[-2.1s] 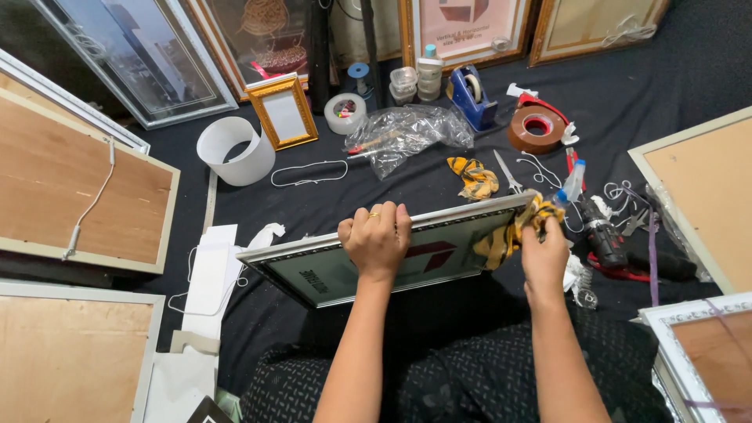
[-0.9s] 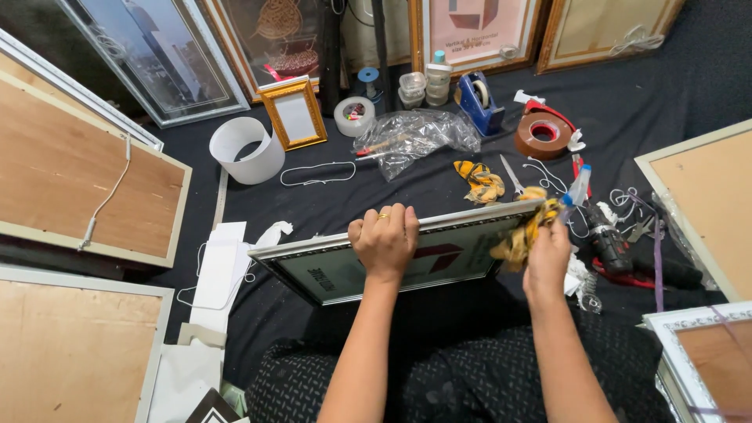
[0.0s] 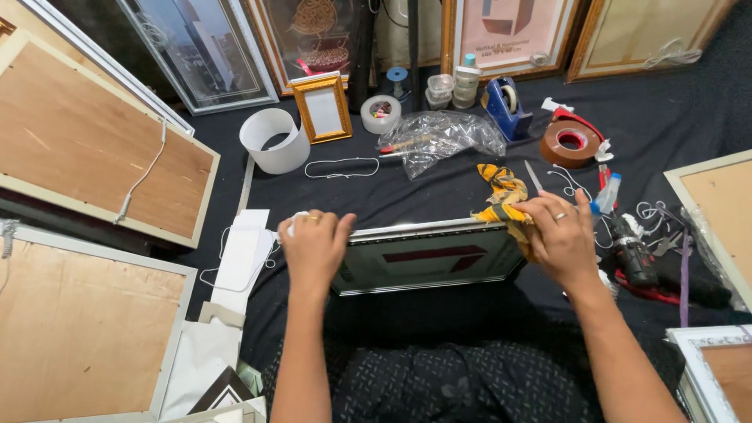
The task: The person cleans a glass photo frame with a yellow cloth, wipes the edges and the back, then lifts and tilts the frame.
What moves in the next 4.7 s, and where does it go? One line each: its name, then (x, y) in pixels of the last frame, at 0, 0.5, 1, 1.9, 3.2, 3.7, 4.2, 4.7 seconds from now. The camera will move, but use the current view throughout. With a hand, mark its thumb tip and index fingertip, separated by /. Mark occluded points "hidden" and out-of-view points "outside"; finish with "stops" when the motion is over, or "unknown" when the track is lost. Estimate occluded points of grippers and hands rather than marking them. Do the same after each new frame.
silver glass photo frame: (428, 256) (426, 249) (432, 242) (419, 246) (423, 246) (412, 244) (412, 246) (421, 245)
yellow cloth with dark stripes: (508, 220) (391, 229) (341, 225) (366, 234) (344, 235) (419, 219) (417, 229) (323, 240)
left hand: (352, 218)/(333, 229) (277, 227)/(313, 243) (291, 217)/(326, 223) (269, 226)/(297, 241) (281, 223)/(311, 223) (265, 226)/(291, 238) (269, 231)/(298, 243) (276, 227)/(303, 239)
right hand: (522, 221)/(518, 206) (407, 232)/(400, 218) (296, 244)/(285, 232) (363, 234)/(358, 221) (300, 237)/(294, 228) (425, 226)/(419, 222) (424, 220)/(420, 214) (303, 237)/(299, 228)

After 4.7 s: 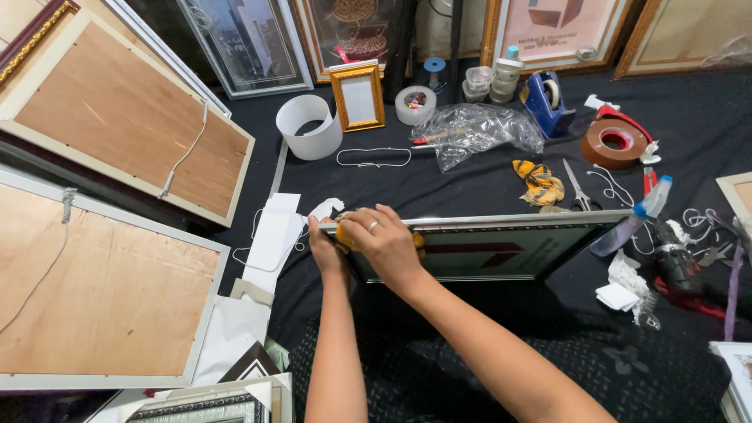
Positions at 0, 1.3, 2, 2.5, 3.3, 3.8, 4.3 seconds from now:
yellow cloth with dark stripes: (364, 236) (553, 272) (608, 231) (389, 227) (355, 268) (360, 255) (354, 286)
left hand: (315, 219)/(340, 232) (307, 220)/(329, 234) (312, 223)/(337, 240) (305, 229)/(350, 220) (322, 257)/(333, 249) (316, 243)/(338, 228) (312, 271)/(324, 273)
right hand: (344, 231)/(342, 222) (571, 273)/(581, 261) (626, 226)/(634, 221) (367, 249)/(356, 222) (390, 230)/(415, 247) (394, 228)/(421, 242) (395, 226)/(423, 240)

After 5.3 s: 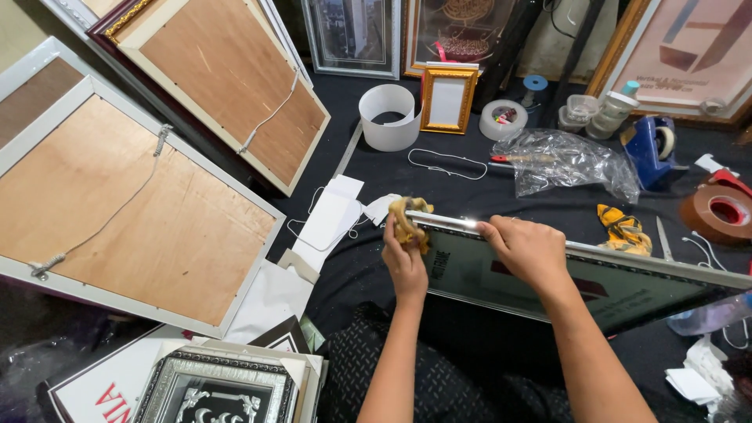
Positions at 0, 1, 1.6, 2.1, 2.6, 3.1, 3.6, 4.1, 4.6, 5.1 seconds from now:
silver glass photo frame: (552, 275) (543, 275) (531, 269) (543, 268) (549, 266) (541, 265) (540, 266) (538, 269) (543, 270) (525, 276)
yellow cloth with dark stripes: (409, 223) (397, 267) (394, 248) (400, 205) (441, 200) (454, 192) (457, 212) (480, 217) (624, 244) (668, 309)
left hand: (405, 236)/(387, 214) (405, 281)/(397, 270) (394, 263)/(387, 246) (409, 211)/(418, 192) (459, 213)/(457, 208) (428, 199)/(439, 190) (432, 205)/(429, 206) (431, 201)/(424, 216) (604, 242)/(572, 237) (570, 282)/(554, 248)
right hand: (481, 226)/(503, 245) (474, 224)/(495, 244) (465, 216)/(485, 233) (468, 212)/(487, 224) (472, 214)/(463, 200) (470, 216)/(469, 177) (469, 213)/(463, 198) (492, 224)/(497, 212) (621, 250)/(643, 240) (658, 322)/(664, 315)

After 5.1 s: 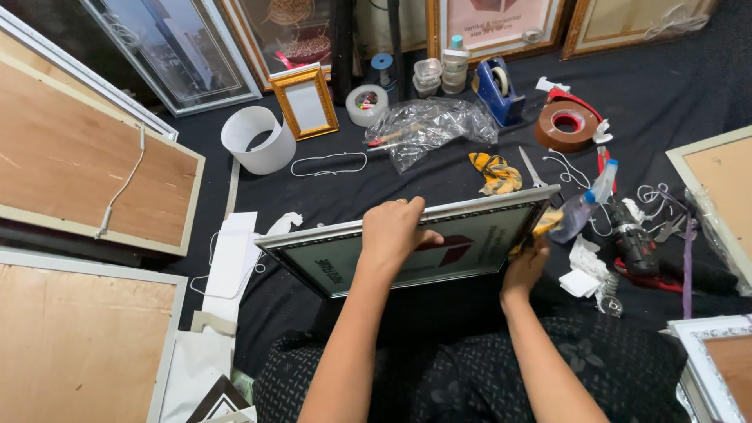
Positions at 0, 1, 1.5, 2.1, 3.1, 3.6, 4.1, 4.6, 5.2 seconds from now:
silver glass photo frame: (414, 249) (424, 190) (397, 223) (449, 241) (443, 248) (445, 254) stops
yellow cloth with dark stripes: (541, 228) (494, 267) (528, 213) (471, 211) (387, 225) (374, 242) (319, 252) (311, 255) (377, 249)
left hand: (438, 245)/(414, 220) (348, 209)/(320, 226) (305, 283)/(357, 267) (381, 276)/(409, 276) (304, 228)/(330, 241) (302, 236)/(329, 247) (295, 238)/(320, 247) (294, 239)/(317, 255) (310, 234)/(324, 256)
right hand: (536, 242)/(541, 234) (478, 236)/(483, 246) (485, 205)/(502, 188) (479, 226)/(483, 219) (404, 219)/(391, 211) (386, 248)/(377, 232) (330, 253)/(321, 246) (314, 255)/(307, 250) (382, 250)/(373, 240)

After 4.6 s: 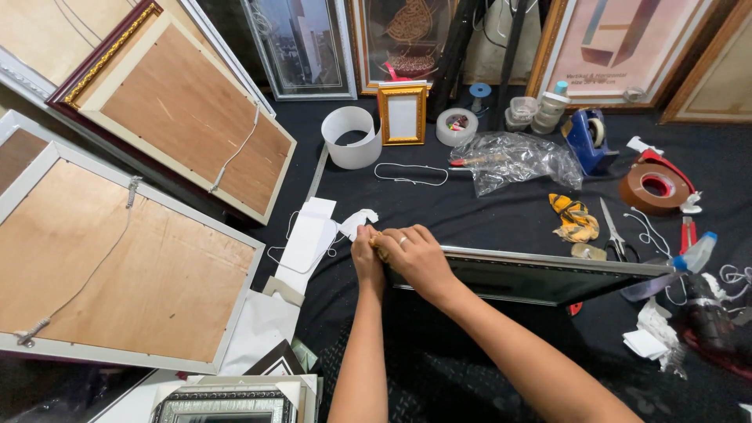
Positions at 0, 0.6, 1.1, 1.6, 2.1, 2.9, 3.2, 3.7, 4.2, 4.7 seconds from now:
yellow cloth with dark stripes: (380, 246) (443, 255) (517, 253) (595, 258) (549, 259) (452, 259) (504, 261) (588, 264) (536, 254) (424, 227)
left hand: (362, 227)/(378, 247) (376, 226)/(382, 250) (370, 227)/(382, 249) (366, 228)/(384, 250) (364, 226)/(382, 246) (362, 231)/(382, 247) (379, 229)/(378, 229) (355, 222)/(375, 242) (361, 223)/(383, 243) (369, 221)/(386, 235)
right hand: (382, 246)/(377, 240) (446, 257)/(442, 245) (521, 259)/(518, 246) (611, 249)/(611, 257) (561, 254)/(571, 255) (395, 232)/(403, 235) (403, 241)/(402, 234) (596, 246)/(604, 247) (542, 245)/(545, 241) (387, 230)/(391, 230)

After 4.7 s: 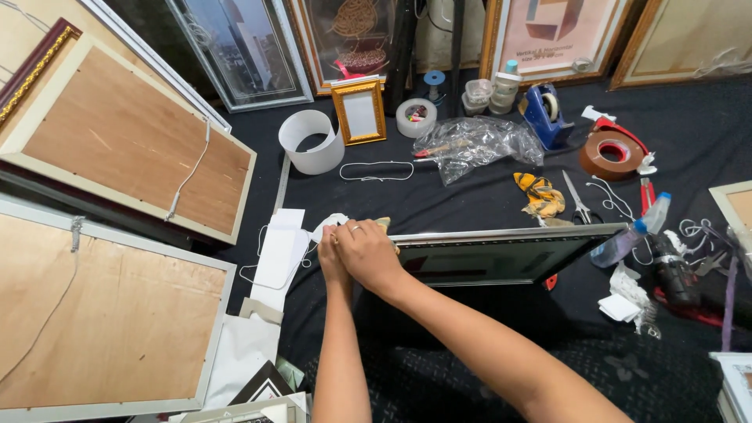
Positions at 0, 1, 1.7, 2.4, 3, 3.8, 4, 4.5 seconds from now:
silver glass photo frame: (465, 256) (462, 256) (457, 261) (467, 267) (480, 269) (492, 271) (493, 266) (489, 263)
yellow cloth with dark stripes: (381, 228) (576, 259) (536, 288) (556, 221) (397, 251) (360, 277) (363, 287) (368, 282)
left hand: (328, 228)/(349, 240) (316, 227)/(336, 245) (310, 234)/(333, 250) (327, 231)/(350, 249) (360, 242)/(351, 217) (342, 272)/(355, 264) (357, 278)/(361, 272) (338, 267)/(358, 270)
right hand: (344, 235)/(348, 235) (590, 248)/(588, 243) (539, 273)/(539, 271) (564, 234)/(562, 225) (422, 217)/(415, 192) (444, 229)/(449, 242) (447, 223)/(460, 250) (449, 221)/(461, 245)

